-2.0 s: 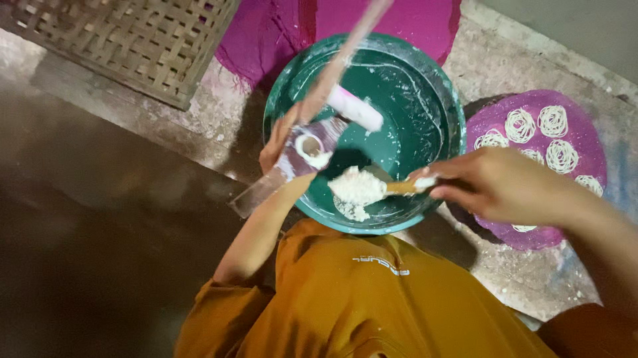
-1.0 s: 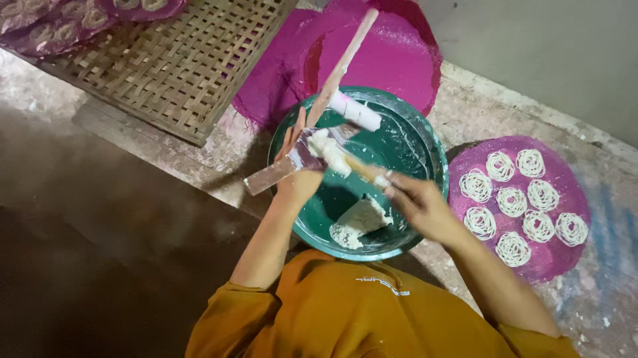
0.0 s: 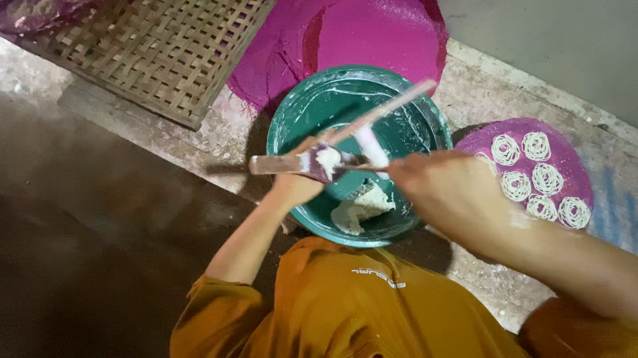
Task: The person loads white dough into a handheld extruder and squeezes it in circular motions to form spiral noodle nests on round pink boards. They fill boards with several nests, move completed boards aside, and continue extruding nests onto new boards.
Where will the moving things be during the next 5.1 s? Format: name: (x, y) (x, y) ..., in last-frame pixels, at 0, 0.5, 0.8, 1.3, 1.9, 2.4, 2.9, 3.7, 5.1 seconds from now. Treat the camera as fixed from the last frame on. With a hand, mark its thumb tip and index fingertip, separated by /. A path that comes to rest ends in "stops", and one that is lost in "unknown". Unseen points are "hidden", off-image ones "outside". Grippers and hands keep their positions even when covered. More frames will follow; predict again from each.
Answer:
wooden hand noodle press: (329, 159) (325, 149) (313, 132) (405, 179) (489, 283) (580, 270) (616, 312) stops
wooden-handled dough spatula: (369, 167) (366, 167) (343, 158) (339, 183) (335, 209) stops
round pink mesh mat: (523, 181) (523, 181) (523, 181) (523, 181) (523, 181) (523, 181) (523, 181) (519, 200) outside
left hand: (340, 168)/(336, 135) (335, 159)/(332, 130) (326, 141)/(307, 108) (380, 216)/(394, 199) (500, 295)/(504, 279) (544, 261)/(560, 221) (475, 194)/(472, 173) (480, 155)/(475, 143) outside
right hand: (403, 180)/(397, 175) (401, 186)/(395, 178) (368, 183)/(363, 159) (471, 200)/(461, 143) (542, 324)/(547, 302) (554, 323)/(549, 304) (592, 339)/outside (583, 252)/(593, 245) outside

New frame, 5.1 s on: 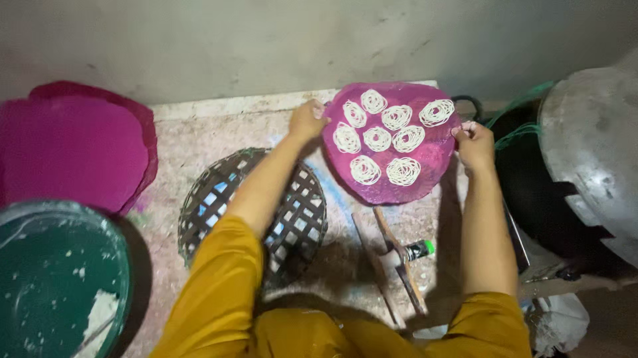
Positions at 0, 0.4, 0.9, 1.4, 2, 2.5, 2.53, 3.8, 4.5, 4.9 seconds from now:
wooden hand noodle press: (391, 261) (391, 261) (382, 260) (417, 255) (417, 274) (409, 238) (407, 236) (242, 255) (217, 249) (227, 234)
round pink mesh mat: (68, 154) (68, 154) (68, 154) (64, 147) (66, 148) (198, 157) (211, 160) (247, 213) stops
left hand: (334, 118)/(325, 104) (311, 126)/(309, 102) (130, 185)/(90, 169) (114, 181)/(98, 175) (95, 163)/(81, 155) (205, 205)/(210, 192) (217, 215)/(223, 203) (122, 223)/(150, 219) (118, 222)/(136, 227) (128, 208)/(150, 208)
right hand: (447, 121)/(448, 122) (430, 155)/(452, 134) (367, 305)/(410, 271) (388, 291)/(415, 281) (382, 311)/(402, 294) (369, 278)/(387, 261) (368, 278)/(385, 260) (263, 268)/(280, 293) (233, 268)/(265, 287) (240, 253)/(270, 268)

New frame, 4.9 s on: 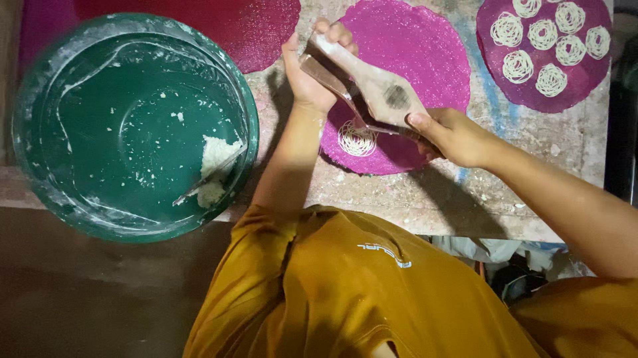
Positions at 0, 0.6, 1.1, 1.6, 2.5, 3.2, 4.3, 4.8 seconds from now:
wooden hand noodle press: (384, 95) (397, 82) (381, 94) (342, 69) (356, 39) (372, 31) (362, 4) outside
left hand: (296, 36)/(324, 41) (344, 118)/(357, 115) (281, 50)/(318, 48) (226, 25)/(262, 35) (271, 15)/(303, 12) (291, 44)/(296, 20) outside outside/(353, 7)
right hand: (413, 116)/(422, 142) (425, 104)/(423, 130) (423, 106)/(413, 142) (372, 76)/(386, 102) (385, 49)/(396, 71) (405, 41)/(405, 74) (389, 11)/(402, 31) outside/(412, 18)

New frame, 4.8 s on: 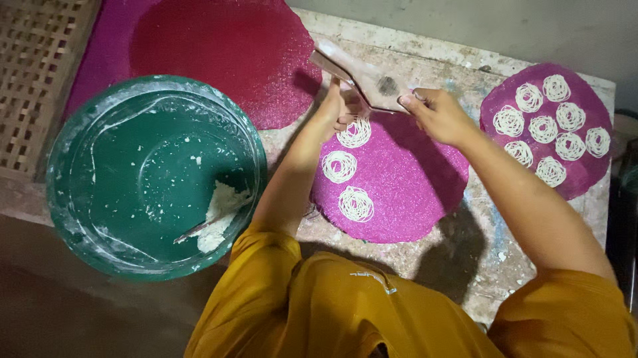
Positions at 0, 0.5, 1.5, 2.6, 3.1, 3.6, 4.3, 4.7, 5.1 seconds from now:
wooden hand noodle press: (377, 86) (392, 78) (189, 280) (104, 184) (114, 183) (90, 236) (100, 225) (92, 216) (142, 213)
wooden-handled dough spatula: (211, 222) (211, 222) (211, 222) (211, 222) (211, 222) (202, 193) (194, 209) (168, 231) (139, 208)
left hand: (337, 70)/(365, 95) (339, 125)/(337, 90) (156, 292)/(170, 260) (130, 196)/(113, 181) (136, 194)/(86, 163) (113, 214)/(57, 211) (120, 204)/(63, 194) (117, 205)/(53, 185) (162, 216)/(134, 180)
right hand: (405, 99)/(417, 115) (409, 109)/(416, 119) (249, 308)/(270, 284) (153, 194)/(141, 169) (130, 223)/(91, 205) (236, 188)/(231, 181) (224, 206)/(231, 205) (200, 223)/(206, 218) (184, 200)/(198, 190)

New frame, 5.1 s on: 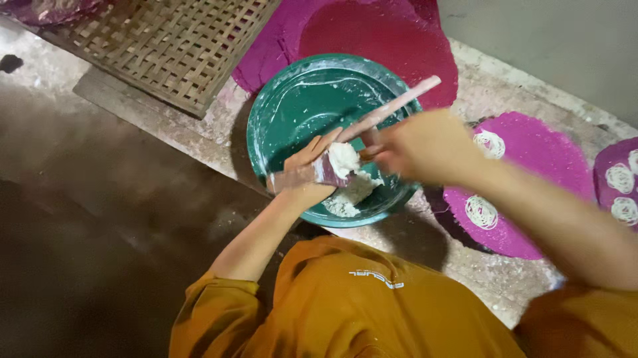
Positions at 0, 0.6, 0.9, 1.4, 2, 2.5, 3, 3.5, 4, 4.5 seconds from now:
wooden hand noodle press: (334, 164) (336, 151) (315, 148) (313, 129) (318, 117) (297, 106) (473, 226) (566, 252) (609, 264) (578, 243)
wooden-handled dough spatula: (365, 154) (349, 161) (355, 124) (355, 136) (352, 121) (346, 206) stops
left hand: (349, 172)/(342, 134) (348, 176)/(348, 138) (331, 151)/(316, 105) (326, 135)/(321, 106) (326, 121)/(299, 79) (313, 136)/(312, 127) (441, 247)/(445, 223) (517, 271)/(525, 242) (562, 172)/(594, 178) (537, 162)/(545, 170)
right hand: (390, 160)/(395, 157) (369, 174)/(365, 165) (425, 142)/(414, 135) (389, 150)/(384, 143) (371, 143)/(363, 123) (369, 179)/(371, 161) (545, 255)/(592, 202) outside/(628, 246) outside/(579, 318) (605, 283)/(579, 312)

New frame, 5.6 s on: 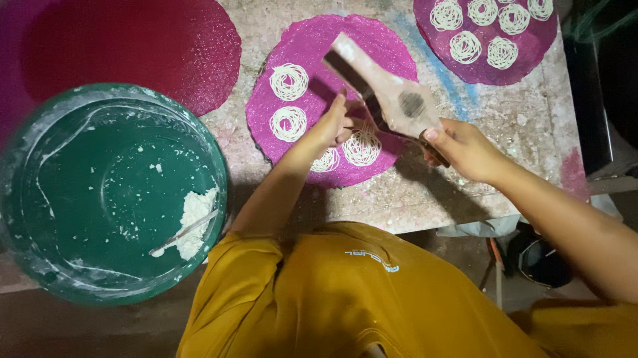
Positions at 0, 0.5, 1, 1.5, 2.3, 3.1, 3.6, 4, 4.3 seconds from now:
wooden hand noodle press: (397, 101) (421, 89) (364, 105) (338, 80) (347, 57) (382, 79) (393, 89) (395, 80) (411, 68)
left hand: (341, 92)/(357, 104) (339, 147)/(355, 122) (248, 54)/(293, 38) (240, 44)/(267, 54) (283, 33)/(316, 38) (298, 50)/(317, 35) (312, 27)/(334, 50) (312, 18)/(334, 42) (328, 10)/(350, 31)
right hand: (430, 129)/(428, 147) (451, 121)/(428, 135) (402, 114)/(399, 151) (370, 88)/(392, 115) (379, 73)/(392, 94) (424, 93)/(423, 130) (427, 103)/(433, 124) (427, 96)/(436, 119) (443, 86)/(453, 105)

